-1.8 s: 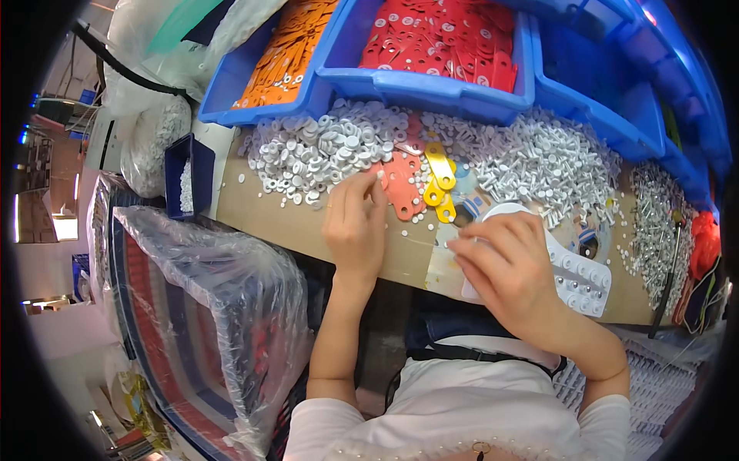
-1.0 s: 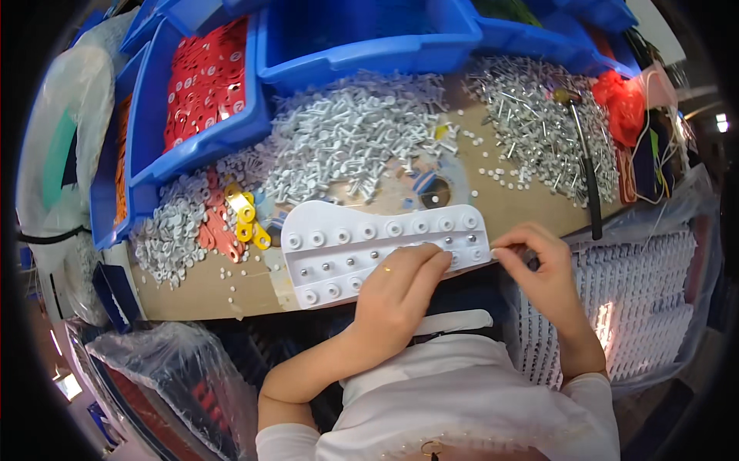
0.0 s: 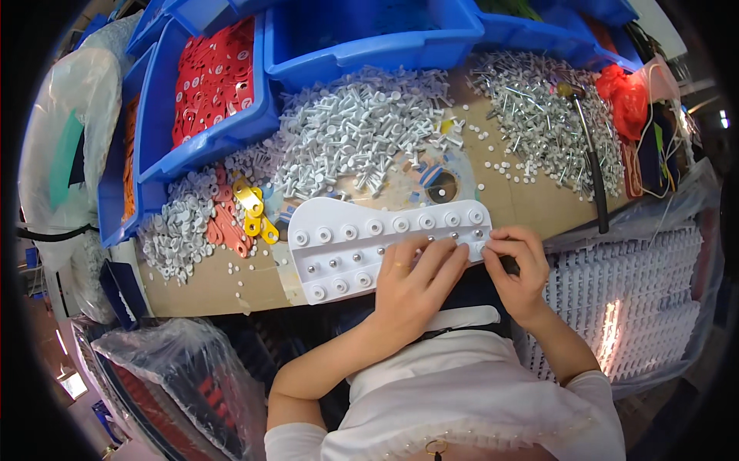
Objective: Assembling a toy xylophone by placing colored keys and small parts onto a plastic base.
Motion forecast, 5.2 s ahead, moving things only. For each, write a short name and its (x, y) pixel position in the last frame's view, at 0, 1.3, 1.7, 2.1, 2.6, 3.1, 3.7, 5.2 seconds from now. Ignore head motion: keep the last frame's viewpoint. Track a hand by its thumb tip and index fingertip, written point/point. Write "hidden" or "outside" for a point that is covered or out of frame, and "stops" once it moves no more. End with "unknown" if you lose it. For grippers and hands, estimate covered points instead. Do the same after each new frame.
orange key number 1: hidden hidden hidden hidden (134, 138) (275, 207) (306, 270) (316, 274)
red key number 2: hidden hidden hidden (221, 103) (221, 96) (373, 210) (345, 267) (338, 268)
left hand: (457, 269)/(463, 250) (343, 249)/(308, 213) (145, 171)/(138, 178) (162, 154)/(158, 158) (125, 142)/(128, 135) (238, 227)/(233, 210) (312, 298)/(297, 287) (326, 39)/(319, 41)
right hand: (483, 253)/(490, 244) (446, 264)/(436, 217) (357, 214)/(323, 188) (240, 110)/(233, 104) (236, 82)/(231, 72) (405, 235)/(396, 207) (363, 301)/(358, 292) (461, 142)/(458, 113)

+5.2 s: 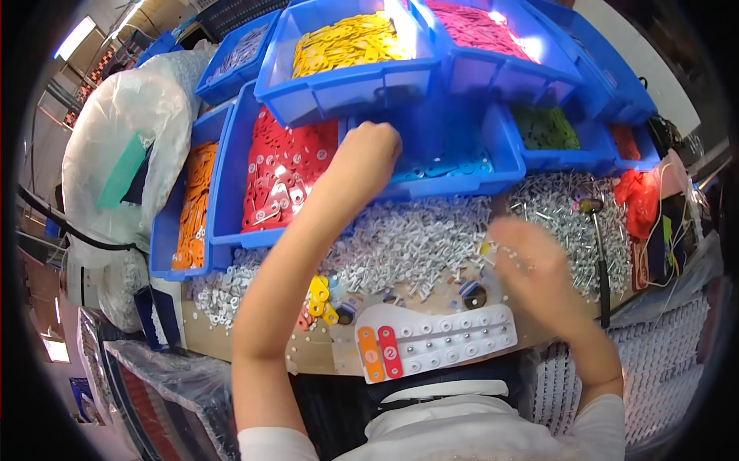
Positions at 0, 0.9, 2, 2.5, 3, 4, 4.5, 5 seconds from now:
blue key number 3: hidden (360, 258) (412, 344) stops
green key number 4: hidden (573, 133) (449, 336) (439, 353) (437, 339) (430, 339) stops
yellow key number 6: (319, 289) (319, 289) (319, 289) (319, 289) (319, 289) (318, 280) (333, 268) (491, 299)
left hand: (397, 153)/(390, 152) (337, 250)/(336, 241) (416, 378)/(421, 370) (428, 375)/(426, 364) (448, 370)/(440, 356) (303, 271)/(291, 265) (295, 259)/(292, 256) (413, 353)/(426, 333)
right hand: (496, 262)/(496, 238) (565, 134)/(564, 126) (472, 362)/(462, 357) (453, 340)/(448, 332) (444, 334)/(436, 317) (331, 288)/(333, 272) (353, 265)/(345, 254) (499, 324)/(494, 303)

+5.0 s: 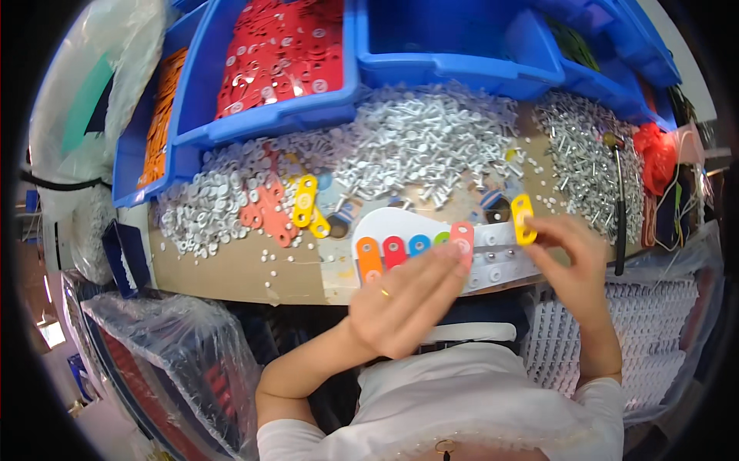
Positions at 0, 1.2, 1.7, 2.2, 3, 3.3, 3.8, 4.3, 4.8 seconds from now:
salmon key number 5: (462, 245) (474, 247) (474, 261) stops
yellow key number 6: (523, 219) (498, 256) stops
pink key number 7: hidden hidden hidden (594, 143) (594, 143) (595, 144) (597, 145) (586, 151) (568, 162)
lavender key: hidden hidden hidden hidden hidden hidden hidden (608, 156) (604, 187)
small black-handled hammer: (621, 205) (621, 205) (621, 205) (616, 207) (630, 195) (632, 196) stops
left hand: (429, 279)/(452, 253) (439, 275)/(456, 251) (454, 287)/(459, 261) (495, 280)/(508, 230) (589, 149)/(579, 130) (585, 154)/(576, 125) (580, 132)/(584, 122) (590, 147)/(584, 132) (568, 150)/(564, 136)
right hand: (527, 251)/(525, 224) (482, 282)/(483, 270) (492, 289)/(496, 276) (620, 161)/(627, 147) (609, 152)/(613, 142) (599, 150)/(602, 145) (598, 175)/(598, 165) (610, 171)/(611, 166) (608, 189)/(605, 179)

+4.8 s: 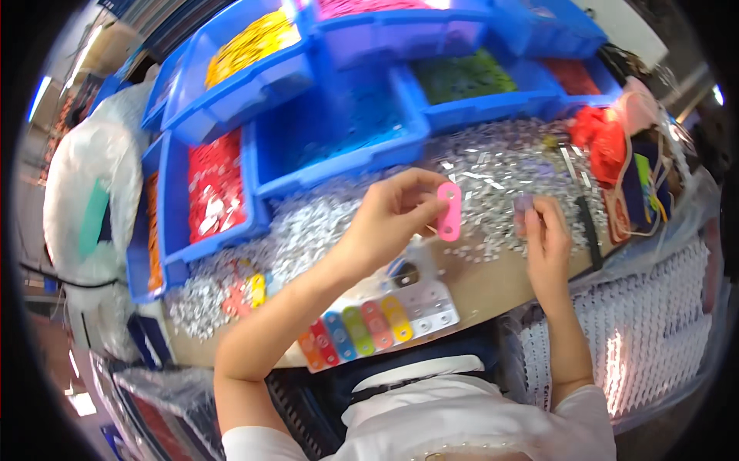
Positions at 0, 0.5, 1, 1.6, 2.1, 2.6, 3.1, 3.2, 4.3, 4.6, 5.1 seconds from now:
pink key number 7: (449, 212) (397, 303) (420, 310) (392, 303) (418, 302) (417, 312) stops
lavender key: (523, 210) (449, 281) (467, 300) (438, 302) stops
white plastic pin: hidden hidden hidden hidden hidden hidden (361, 247) (320, 272) (297, 316) stops
white plastic pin: hidden hidden hidden hidden hidden hidden (414, 243) (393, 264) (319, 315) (313, 318) (313, 318)
white plastic pin: hidden hidden hidden hidden hidden hidden hidden hidden hidden (278, 291) (304, 288)
left hand: (447, 200)/(448, 183) (391, 334)/(402, 315) (411, 342)/(425, 330) (386, 316)/(381, 283) (421, 335)/(426, 313) (407, 329)/(416, 299) (355, 263)/(359, 249) (320, 281)/(316, 265) (308, 333)/(303, 317) (317, 338)/(306, 317) (298, 286)/(297, 270)
right hand: (530, 209)/(525, 200) (465, 301)/(458, 286) (492, 290)/(488, 273) (441, 305)/(435, 286) (444, 313)/(431, 293) (434, 258)/(430, 245) (434, 252)/(423, 244) (418, 270)/(403, 265) (344, 335)/(324, 321) (307, 294)/(293, 285) (333, 291)/(325, 284)

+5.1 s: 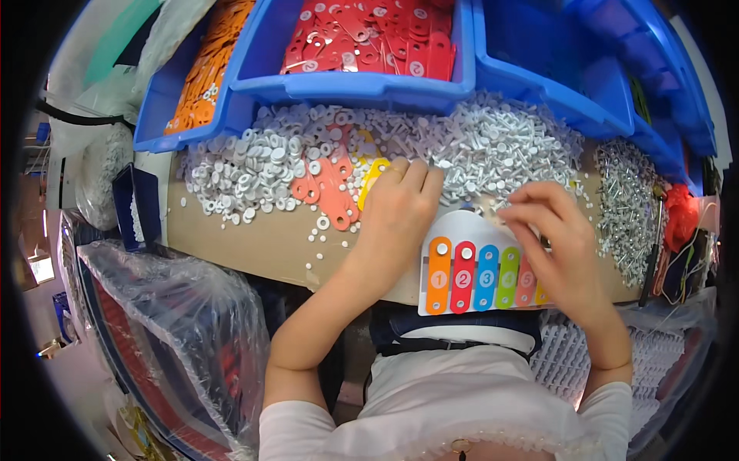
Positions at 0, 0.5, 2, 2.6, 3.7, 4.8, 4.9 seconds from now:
white plastic pin: (497, 209) (465, 300) stops
left hand: (424, 194)/(436, 175) (424, 309)/(429, 293) (471, 264)/(494, 248) (475, 282)/(494, 249) (471, 319)/(472, 311) (501, 211)/(498, 207) (503, 210)/(501, 206)
right hand: (510, 224)/(510, 213) (475, 318)/(473, 305) (529, 258)/(526, 243) (509, 277)/(512, 261) (521, 312)/(527, 298) (536, 209)/(542, 199) (540, 207)/(546, 198)

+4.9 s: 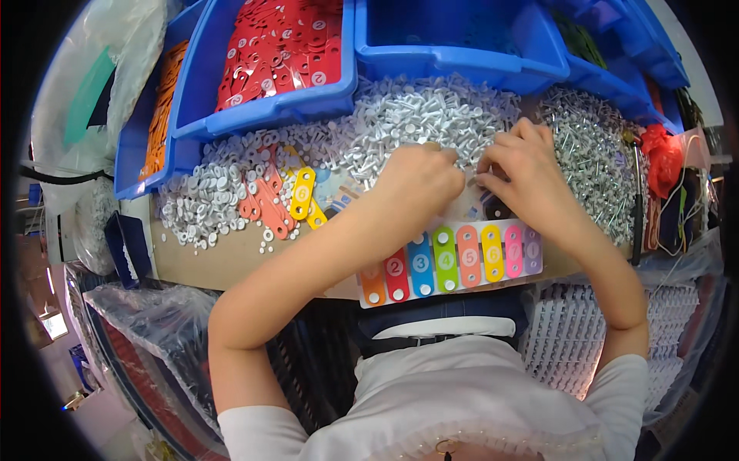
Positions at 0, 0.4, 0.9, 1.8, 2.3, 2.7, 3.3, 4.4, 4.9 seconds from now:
white plastic pin: (475, 179) (488, 175) (493, 233) (488, 232) (492, 238) stops
white plastic pin: hidden hidden hidden hidden hidden hidden (434, 233) (471, 277) (473, 274)
white plastic pin: hidden hidden hidden hidden hidden hidden (534, 185) (492, 274) (494, 274)
left hand: (440, 194)/(437, 191) (436, 180)/(444, 166) (451, 240)/(460, 218) (423, 260)/(470, 230) (453, 180)/(455, 171) (462, 173)/(464, 164) (416, 241)/(419, 219) (449, 296)/(467, 278) (460, 287)/(474, 271)
right hand: (479, 182)/(483, 172) (500, 182)/(497, 172) (510, 239)/(503, 227) (500, 268)/(490, 243) (480, 179)/(483, 168) (486, 172)/(483, 161) (538, 194)/(535, 183) (496, 302)/(492, 283) (506, 279)/(502, 261)

